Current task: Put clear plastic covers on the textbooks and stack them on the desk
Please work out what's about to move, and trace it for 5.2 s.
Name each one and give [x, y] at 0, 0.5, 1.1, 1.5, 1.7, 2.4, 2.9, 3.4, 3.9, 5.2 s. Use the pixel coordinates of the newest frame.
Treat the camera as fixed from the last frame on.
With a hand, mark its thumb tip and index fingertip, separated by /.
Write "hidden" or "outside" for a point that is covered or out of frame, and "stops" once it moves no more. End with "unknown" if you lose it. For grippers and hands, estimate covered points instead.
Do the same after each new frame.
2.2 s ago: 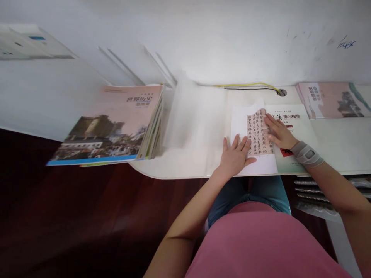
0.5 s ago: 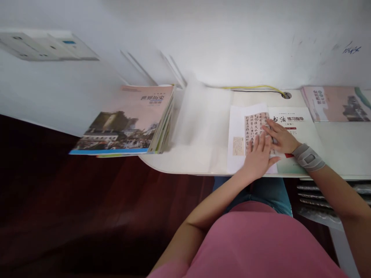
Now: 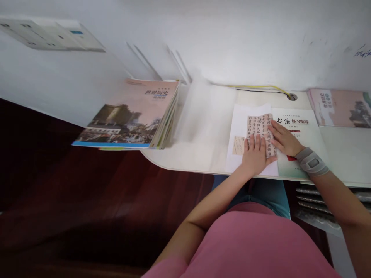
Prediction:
white and green calligraphy textbook: [276, 142] [276, 142] [276, 143] [273, 143] [272, 143] [273, 142] [288, 147] [292, 143] [276, 149] [275, 151]
clear plastic book cover: [272, 143] [272, 143] [273, 143] [272, 144] [271, 144] [271, 143] [282, 152] [292, 144] [276, 149] [275, 151]
left hand: [277, 158]/[263, 138] [277, 159]/[264, 140] [275, 159]/[262, 138] [271, 157]/[258, 137] [269, 157]/[257, 137] [211, 138]/[211, 139] [263, 132]/[270, 131] [272, 143]/[265, 125] [247, 128]/[239, 121] [267, 146]/[261, 129]
right hand: [271, 142]/[267, 124] [268, 146]/[264, 127] [268, 144]/[267, 124] [267, 146]/[265, 127] [267, 147]/[263, 130] [265, 147]/[264, 131] [274, 175]/[276, 157] [321, 161]/[348, 151] [310, 145]/[313, 142] [292, 159]/[292, 145]

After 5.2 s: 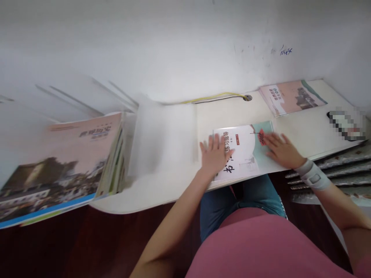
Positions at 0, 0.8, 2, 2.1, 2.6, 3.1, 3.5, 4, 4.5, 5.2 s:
left hand: [237, 149]/[227, 134] [220, 143]/[209, 133] [210, 145]/[206, 133] [213, 144]/[208, 133] [227, 144]/[219, 134] [214, 142]/[208, 137] [208, 127]/[206, 130] [214, 127]/[211, 120] [246, 134]/[238, 125] [220, 132]/[207, 127]
right hand: [263, 153]/[260, 140] [274, 130]/[276, 122] [273, 121]/[274, 116] [272, 121]/[273, 112] [268, 138]/[268, 126] [272, 132]/[274, 129] [268, 117]/[268, 117] [267, 115]/[264, 113] [249, 120]/[246, 115] [256, 128]/[256, 119]

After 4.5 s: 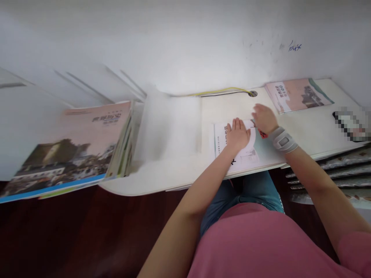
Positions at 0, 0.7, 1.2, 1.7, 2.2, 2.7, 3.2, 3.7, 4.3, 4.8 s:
left hand: [248, 130]/[241, 120] [223, 127]/[211, 121] [211, 122]/[203, 114] [217, 122]/[214, 119] [215, 123]/[211, 121] [213, 119]/[205, 127] [226, 121]/[228, 116] [243, 117]/[244, 119] [243, 117]/[243, 121] [220, 124]/[219, 126]
right hand: [253, 115]/[250, 111] [259, 125]/[260, 116] [260, 123]/[259, 116] [265, 120]/[262, 114] [273, 112]/[273, 113] unknown

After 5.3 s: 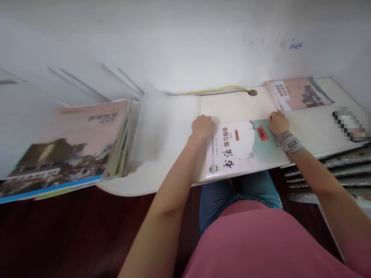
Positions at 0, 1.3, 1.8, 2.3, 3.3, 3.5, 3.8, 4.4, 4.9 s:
white and green calligraphy textbook: [246, 148] [241, 169] [297, 87] [295, 94] stops
clear plastic book cover: [246, 148] [241, 169] [297, 87] [295, 94] stops
clear plastic book cover: hidden hidden hidden hidden [168, 127] [173, 124] [208, 111] [234, 139] [227, 143]
pink world history textbook: [72, 147] [72, 147] [72, 147] [72, 147] [72, 147] [72, 147] [72, 147] [72, 147] [52, 150]
left hand: [212, 124]/[212, 126] [208, 170]/[204, 168] [272, 96]/[272, 90] [280, 96]/[278, 92] [182, 136]/[185, 142] [188, 126]/[192, 131] [158, 125]/[166, 120] [178, 156]/[175, 152] [119, 137]/[110, 132]
right hand: [271, 117]/[270, 118] [275, 131]/[272, 132] [282, 130]/[277, 130] [280, 130]/[276, 131] [272, 135]/[270, 134] [237, 148]/[239, 133] [256, 132]/[254, 117] [263, 157]/[261, 145] [266, 158]/[264, 145]

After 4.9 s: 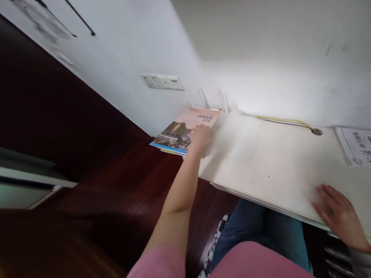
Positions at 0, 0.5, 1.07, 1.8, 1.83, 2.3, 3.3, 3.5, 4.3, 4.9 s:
clear plastic book cover: [275, 168] [274, 168] [289, 169] [280, 169] [280, 169] [278, 168] [273, 166] [273, 166] [289, 163] [290, 165]
pink world history textbook: [187, 130] [219, 135] [269, 143] [265, 161] [265, 162] [267, 162] [263, 157] [264, 156] [271, 161] [271, 162]
right hand: [316, 206]/[317, 189] [316, 206]/[316, 190] [314, 202]/[313, 188] [314, 203]/[313, 190] [314, 203]/[313, 191] [313, 202]/[312, 190] [275, 192]/[274, 186] [278, 190]/[274, 190] [317, 193]/[325, 183] [325, 193]/[320, 184]

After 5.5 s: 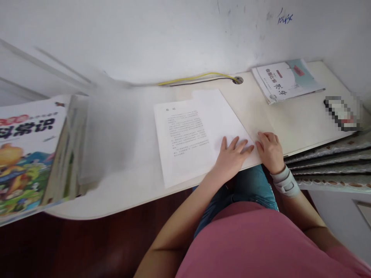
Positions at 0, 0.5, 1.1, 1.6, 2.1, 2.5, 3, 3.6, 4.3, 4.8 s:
pink world history textbook: [204, 139] [204, 139] [206, 139] [207, 140] [207, 138] [207, 137] [208, 139] [207, 137] [212, 136] [212, 135]
left hand: [243, 154]/[253, 148] [244, 155]/[253, 149] [249, 159]/[258, 156] [244, 139]/[246, 137] [245, 123]/[238, 107] [245, 142]/[237, 119] [247, 140]/[243, 118] [243, 141]/[235, 120] [248, 140]/[244, 119] [251, 138]/[247, 115]
right hand: [258, 141]/[256, 134] [258, 139]/[254, 138] [260, 139]/[255, 136] [252, 144]/[249, 140] [251, 143]/[248, 139] [253, 142]/[251, 136] [260, 139]/[262, 126] [271, 136]/[271, 124] stops

